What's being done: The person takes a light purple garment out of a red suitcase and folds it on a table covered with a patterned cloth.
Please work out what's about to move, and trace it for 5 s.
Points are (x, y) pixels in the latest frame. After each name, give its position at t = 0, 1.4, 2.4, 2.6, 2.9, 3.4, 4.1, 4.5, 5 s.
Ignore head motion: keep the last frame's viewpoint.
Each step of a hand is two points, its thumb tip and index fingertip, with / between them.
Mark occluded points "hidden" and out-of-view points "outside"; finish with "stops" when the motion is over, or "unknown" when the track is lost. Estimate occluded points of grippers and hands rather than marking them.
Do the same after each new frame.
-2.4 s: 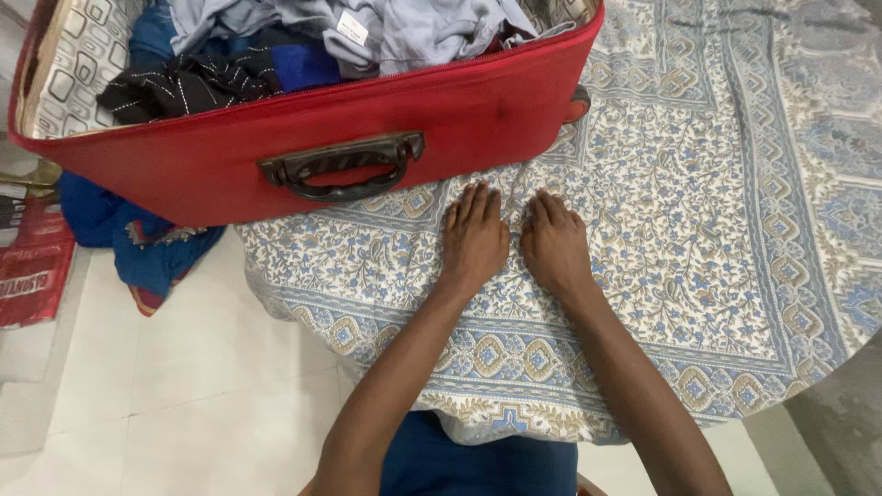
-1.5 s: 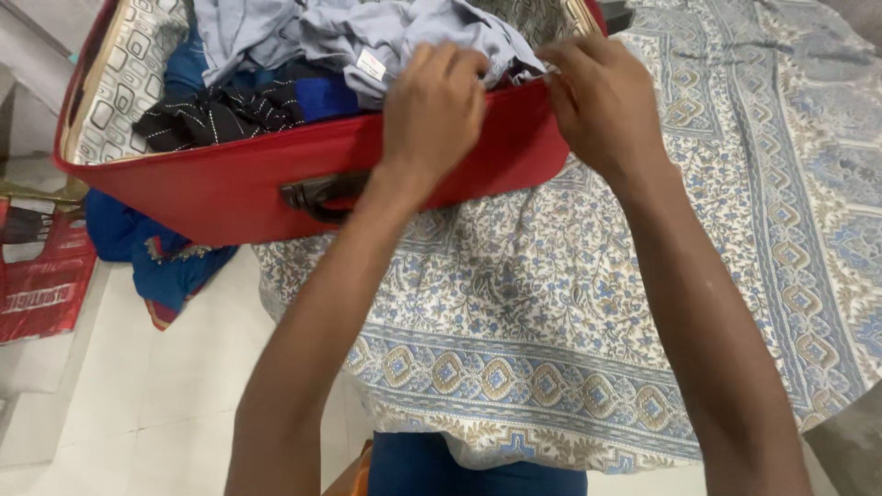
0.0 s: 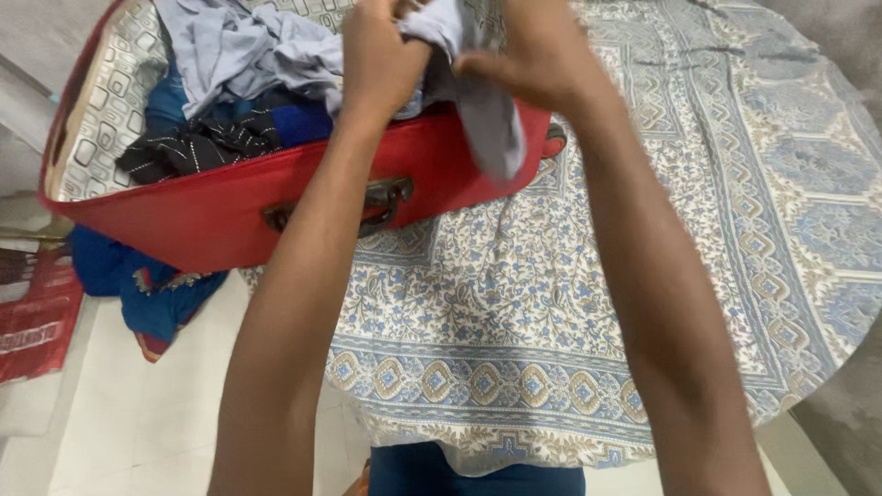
light purple garment: (324, 58) (436, 76) (460, 73) (477, 80) (492, 97) (453, 95) (504, 75) (461, 122) (523, 109)
left hand: (430, 19)/(418, 0) (434, 131)/(395, 63) outside/(404, 2) unknown
right hand: (462, 61)/outside (535, 64)/(518, 40) (504, 111)/(512, 8) (492, 75)/(500, 28) (565, 7)/(547, 25) (490, 110)/(490, 24) (600, 15)/(578, 2) (473, 105)/(491, 14) (578, 66)/(573, 55)

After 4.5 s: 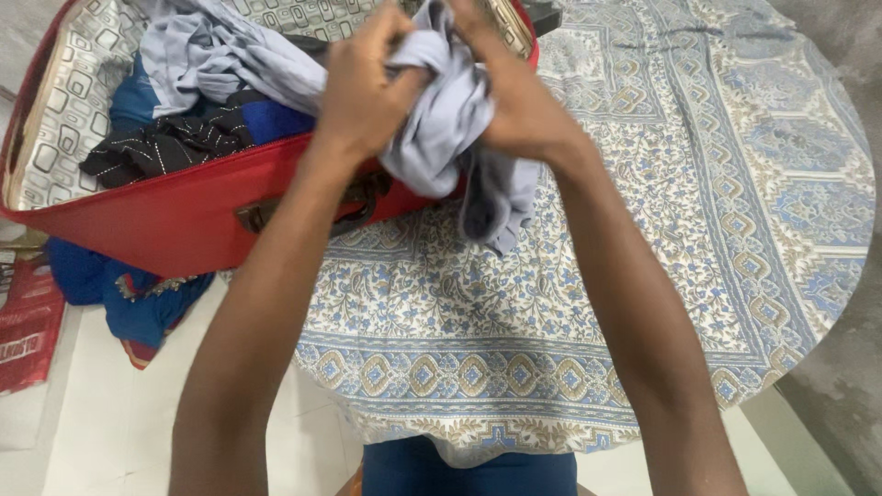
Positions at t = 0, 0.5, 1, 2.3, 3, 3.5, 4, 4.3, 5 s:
light purple garment: (441, 117) (503, 101) (498, 111) (456, 91) (517, 114) (487, 82) (426, 127) (447, 101) (480, 102)
left hand: (423, 52)/(407, 41) (403, 123)/(374, 98) (354, 84)/(352, 81) (330, 56)/(314, 53) (421, 163)/(404, 116) (338, 76)/(335, 59) (405, 12)/(385, 3) (390, 69)/(375, 40) (409, 74)/(392, 66)
right hand: (446, 97)/(457, 5) (548, 54)/(543, 44) (557, 82)/(556, 66) (485, 83)/(495, 55) (620, 59)/(583, 55) (570, 26)/(553, 7) (403, 68)/outside (476, 41)/outside (521, 32)/outside

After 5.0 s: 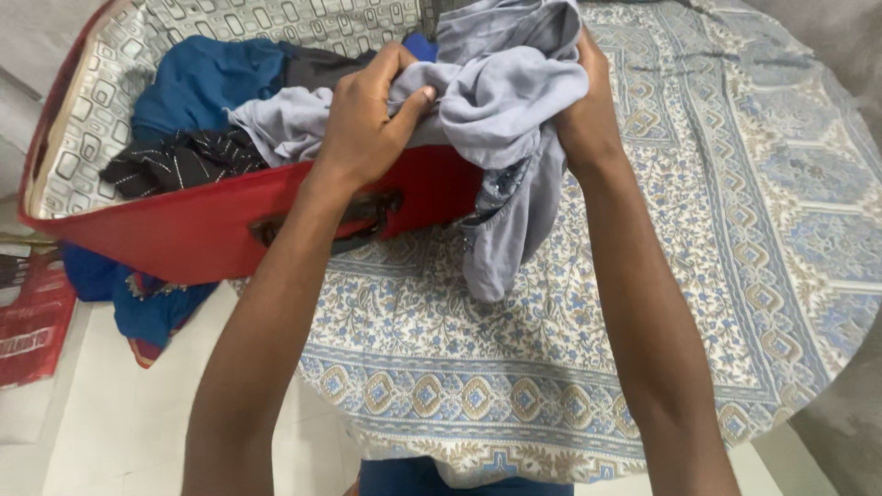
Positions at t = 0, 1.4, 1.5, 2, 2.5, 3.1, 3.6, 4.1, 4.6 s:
light purple garment: (496, 117) (519, 274) (511, 274) (483, 300) (497, 286) (499, 283) (507, 274) (508, 272) (511, 265)
left hand: (428, 88)/(412, 80) (501, 211)/(499, 219) (462, 196)/(458, 203) (369, 208)/(347, 205) (427, 237)/(406, 200) (463, 261)/(453, 234) (431, 232)/(423, 225) (490, 286)/(481, 254) (489, 282)/(482, 267)
right hand: (539, 51)/(531, 12) (592, 227)/(564, 176) (582, 241)/(555, 189) (611, 223)/(594, 208) (640, 207)/(638, 183) (662, 180)/(648, 178) (678, 196)/(680, 190) (605, 238)/(606, 219) (563, 269)/(560, 252)

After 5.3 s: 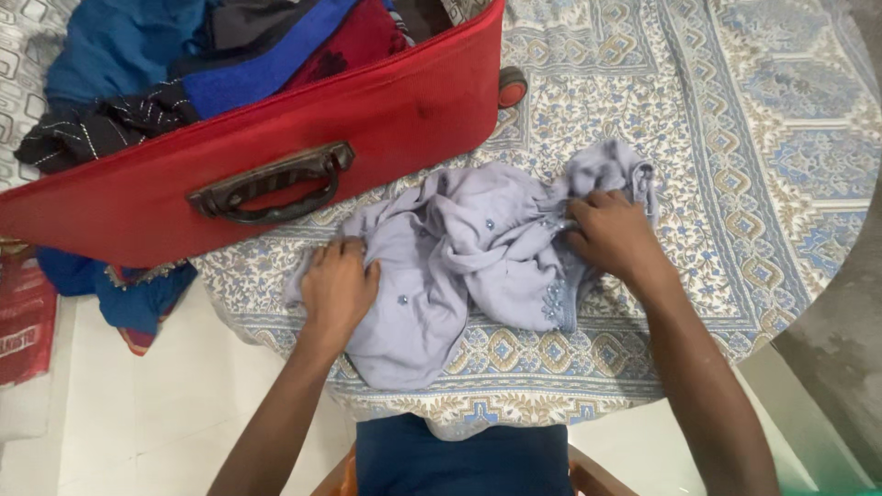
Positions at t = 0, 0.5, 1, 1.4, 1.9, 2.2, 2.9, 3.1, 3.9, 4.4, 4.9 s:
light purple garment: (475, 255) (466, 270) (448, 249) (461, 251) (469, 256) (474, 263) (471, 285) (475, 287) (476, 276) (477, 276) (473, 283)
left hand: (377, 264)/(354, 241) (436, 228)/(421, 212) (473, 351)/(476, 315) (464, 304)/(458, 293) (460, 282)/(455, 266) (445, 276)/(442, 273) (452, 263)/(450, 259) (463, 267)/(459, 258) (464, 279)/(458, 247) (452, 285)/(453, 275) (443, 280)/(455, 239)
right hand: (566, 239)/(573, 217) (516, 228)/(529, 207) (509, 273)/(518, 246) (514, 303)/(503, 288) (570, 248)/(558, 256) (582, 226)/(563, 233) (509, 285)/(512, 236) (499, 299)/(496, 267) (567, 263)/(561, 264) (560, 244)/(571, 238) (527, 258)/(536, 259)

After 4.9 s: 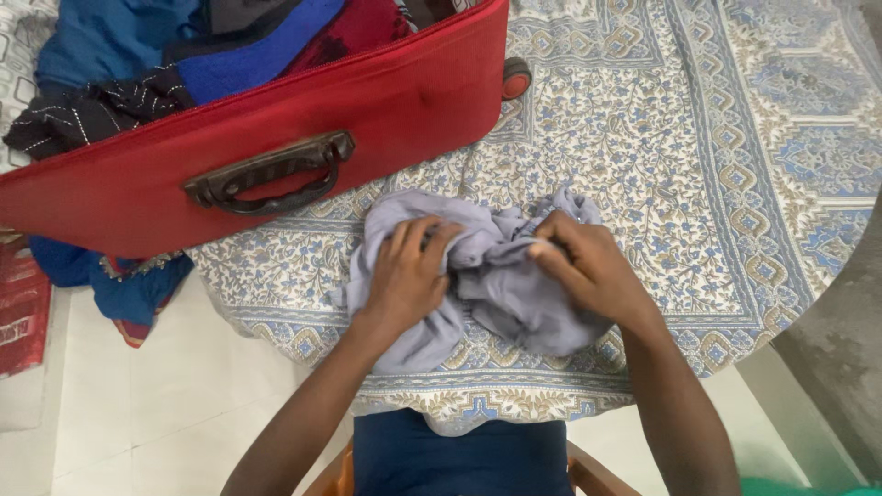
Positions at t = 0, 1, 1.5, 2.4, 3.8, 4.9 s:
light purple garment: (475, 276) (485, 272) (480, 264) (507, 263) (493, 257) (488, 272)
left hand: (445, 273)/(458, 231) (461, 280)/(467, 255) (429, 266)/(444, 248) (442, 260)/(445, 238) (491, 311)/(486, 286) (473, 282)/(471, 258)
right hand: (531, 251)/(541, 252) (571, 263)/(564, 262) (547, 269)/(552, 241) (671, 202)/(706, 167) (510, 307)/(504, 280) (496, 300)/(495, 248)

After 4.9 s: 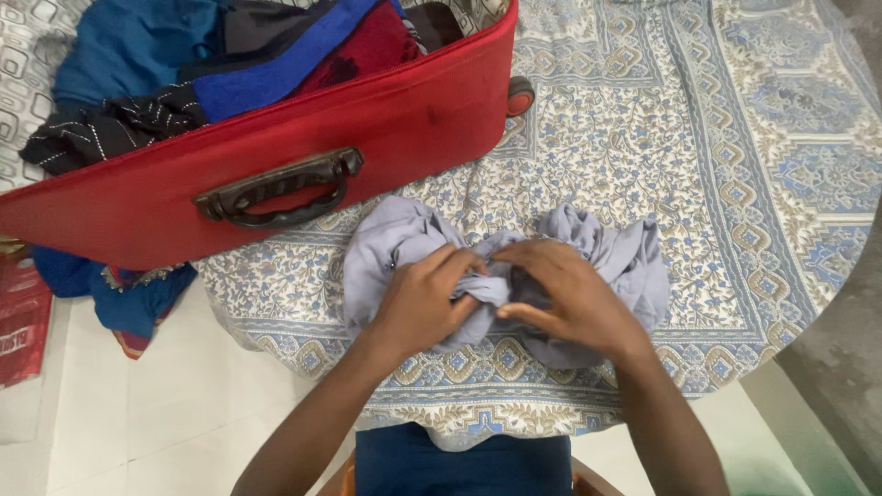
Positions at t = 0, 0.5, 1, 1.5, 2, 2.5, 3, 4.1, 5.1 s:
light purple garment: (493, 282) (497, 273) (486, 285) (490, 275) (489, 270) (485, 293) (490, 322) (490, 310) (482, 312)
left hand: (479, 292)/(477, 269) (427, 264)/(414, 252) (475, 303)/(468, 279) (365, 215)/(367, 211) (393, 289)/(388, 271) (421, 246)/(400, 209) (392, 292)/(384, 270) (401, 240)/(385, 213) (423, 233)/(422, 219)
right hand: (502, 311)/(501, 259) (584, 220)/(578, 200) (494, 279)/(480, 250) (513, 260)/(517, 234) (571, 202)/(566, 189) (520, 355)/(483, 313) (532, 273)/(525, 246) (551, 228)/(555, 216) (538, 262)/(539, 240)

